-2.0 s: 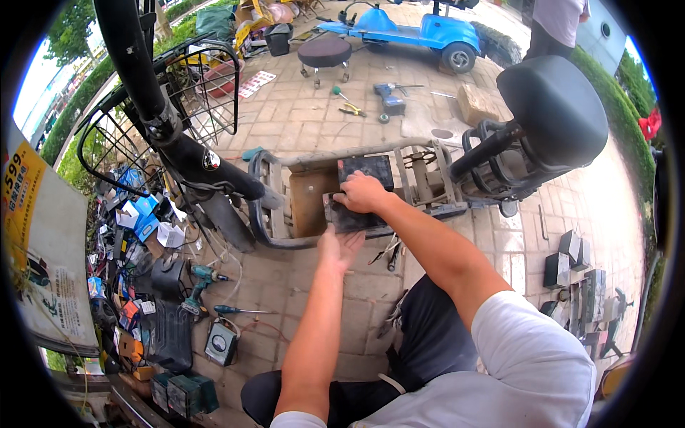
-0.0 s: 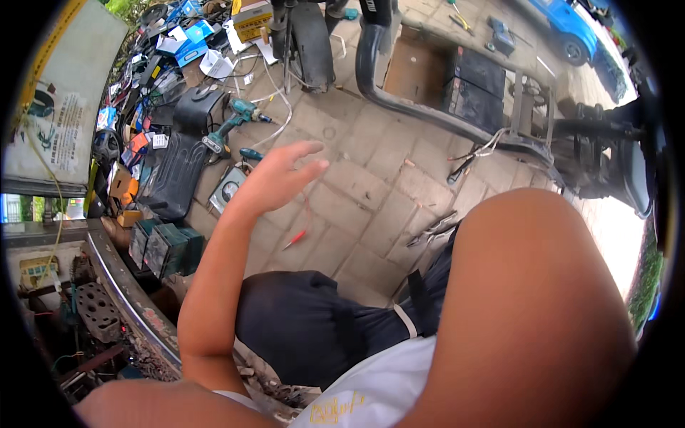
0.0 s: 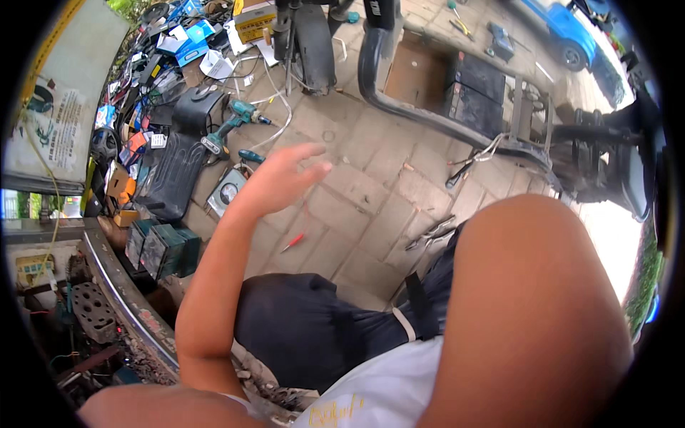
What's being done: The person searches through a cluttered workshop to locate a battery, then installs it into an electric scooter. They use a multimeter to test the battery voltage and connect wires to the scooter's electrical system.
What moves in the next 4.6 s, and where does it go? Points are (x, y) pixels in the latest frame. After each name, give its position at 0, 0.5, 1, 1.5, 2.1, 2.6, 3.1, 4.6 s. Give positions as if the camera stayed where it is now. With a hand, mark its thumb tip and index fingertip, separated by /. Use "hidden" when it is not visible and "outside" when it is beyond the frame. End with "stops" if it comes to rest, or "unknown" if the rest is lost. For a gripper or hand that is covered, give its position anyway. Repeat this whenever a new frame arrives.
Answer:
teal battery with black top: hidden hidden (176, 400) (179, 419) (107, 370) (387, 172) (428, 80) (404, 72)
left hand: (327, 168)/(321, 151) (290, 186)/(285, 172) (149, 397)/(167, 422) (170, 421)/(180, 421) (115, 386)/(92, 370) (366, 202)/(389, 125) (408, 91)/(438, 62) (406, 78)/(402, 91)
right hand: (309, 357)/(290, 347) (241, 356)/(223, 357) (375, 149)/(362, 137) (374, 161)/(368, 153) (349, 190)/(336, 175) (416, 197)/(394, 107) (437, 99)/(453, 49) (490, 90)/(503, 77)

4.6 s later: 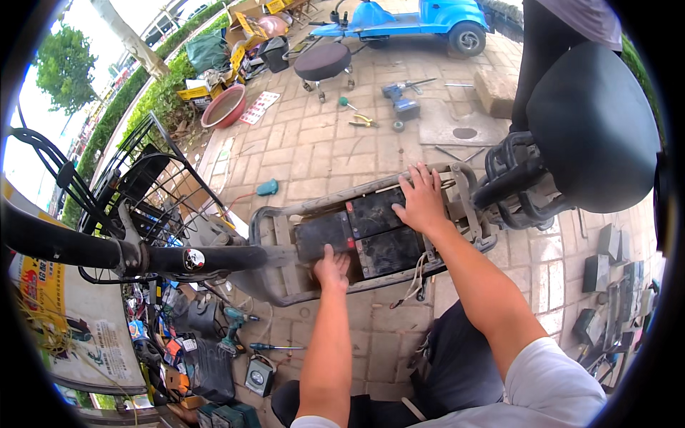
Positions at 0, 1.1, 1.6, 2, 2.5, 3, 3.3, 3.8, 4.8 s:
teal battery with black top: hidden hidden outside hidden outside (340, 316) (360, 267) (359, 258) (309, 263)

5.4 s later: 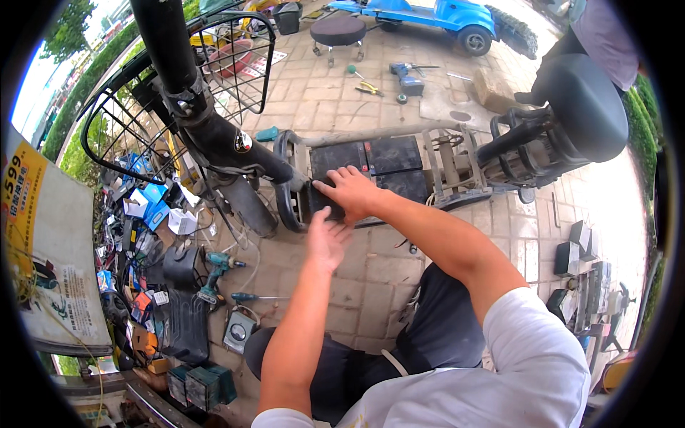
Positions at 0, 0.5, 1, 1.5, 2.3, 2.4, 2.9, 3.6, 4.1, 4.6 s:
teal battery with black top: (326, 201) (336, 198) (337, 199) stops
gray analog battery tester: (239, 332) (239, 332) (239, 332) (239, 332) (239, 332) (239, 332) (239, 332) (244, 336) (299, 307) (131, 312)
red test probe: (306, 352) (306, 352) (306, 352) (306, 352) (306, 352) (306, 352) (306, 352) (306, 352) (358, 335) (411, 311)
left hand: (328, 208)/(346, 217) (352, 244)/(342, 245) (350, 239)/(331, 214) (343, 214)/(342, 181) (350, 239)/(341, 207) (345, 237)/(335, 211) (266, 351)/(249, 345) (261, 344)/(219, 326) (286, 325)/(277, 303) (136, 336)/(135, 293)
right hand: (350, 217)/(317, 183) (362, 222)/(342, 181) (359, 217)/(344, 185) (366, 219)/(349, 179) (375, 211)/(371, 190) (378, 221)/(375, 204) (414, 308)/(411, 300) (358, 334)/(352, 317) (327, 332)/(319, 296) (428, 311)/(429, 303)

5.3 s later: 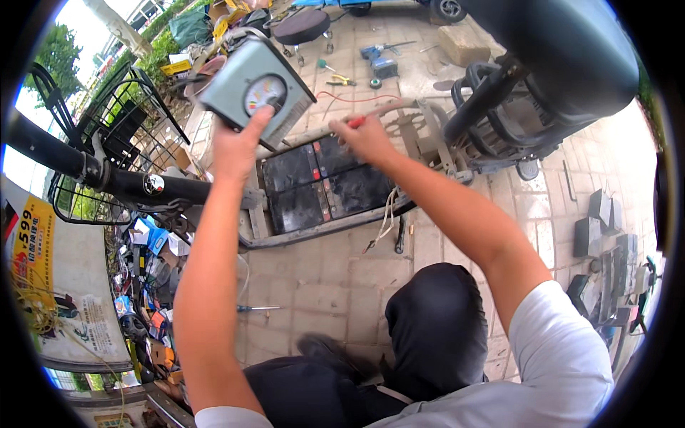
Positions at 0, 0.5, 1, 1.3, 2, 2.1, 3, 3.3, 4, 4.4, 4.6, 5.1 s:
gray analog battery tester: (257, 93) (294, 112) (291, 110) (294, 109) (300, 109) (300, 109) (295, 109) (296, 109) (303, 147) stops
red test probe: (354, 123) (371, 164) (367, 165) (356, 167) (351, 171) (347, 173) (338, 175) (343, 170) (362, 203) (360, 204) (359, 205) (355, 208)
left hand: (270, 109)/(251, 100) (300, 122)/(284, 113) (299, 119)/(284, 110) (303, 123)/(289, 110) (306, 123)/(292, 107) (304, 123)/(293, 110) (300, 126)/(294, 115) (300, 125)/(294, 114) (308, 166)/(303, 149) stops
right hand: (338, 124)/(346, 140) (342, 167)/(342, 170) (339, 169)/(343, 169) (330, 172)/(334, 171) (327, 175)/(334, 172) (326, 177)/(332, 172) (323, 176)/(330, 172) (326, 174)/(331, 171) (344, 213)/(345, 210) (343, 214)/(345, 211) stops

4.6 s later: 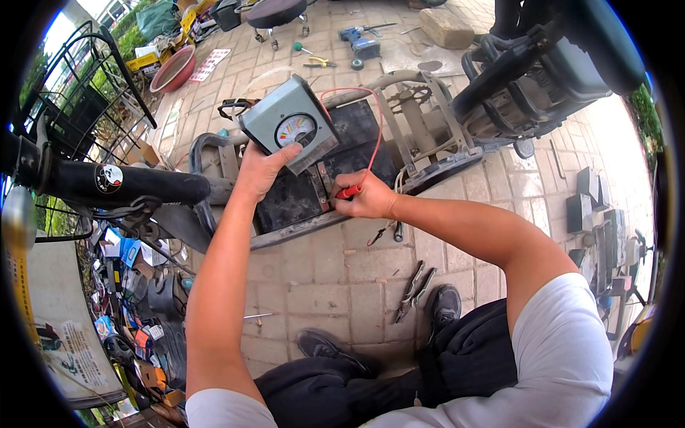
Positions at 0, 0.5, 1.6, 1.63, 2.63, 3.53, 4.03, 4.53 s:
gray analog battery tester: (289, 125) (292, 124) (259, 84) (261, 86) (271, 108) (273, 114) (265, 123) (280, 151)
red test probe: (348, 193) (344, 197) (349, 150) (348, 146) (328, 111) (330, 111) (341, 126) (342, 152)
left hand: (298, 147)/(287, 129) (300, 147)/(289, 127) (271, 102)/(260, 96) (273, 102)/(262, 97) (280, 122)/(271, 115) (283, 128)/(273, 122) (275, 139)/(266, 130) (289, 168)/(278, 155)
right hand: (337, 203)/(339, 200) (332, 206)/(337, 202) (334, 156)/(338, 154) (332, 152)/(337, 149) (311, 127)/(311, 118) (313, 128)/(312, 120) (325, 146)/(328, 143) (324, 170)/(324, 163)

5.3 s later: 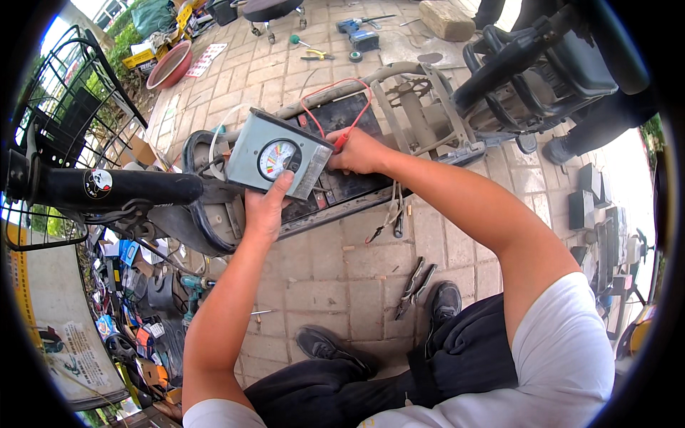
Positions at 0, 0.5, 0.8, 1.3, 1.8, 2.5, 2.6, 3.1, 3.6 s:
gray analog battery tester: (278, 154) (279, 157) (279, 159) (268, 150) (198, 347) (230, 349) hidden hidden hidden
red test probe: (339, 142) (340, 142) (339, 143) (338, 136) (308, 329) hidden hidden hidden hidden
right hand: (326, 166)/(322, 159) (328, 167)/(325, 160) (326, 167)/(325, 161) (320, 162)/(320, 157) (330, 339)/(324, 337) (351, 300)/(350, 291) (319, 326)/(310, 310) (335, 371)/(320, 362) (203, 229)/(170, 197)

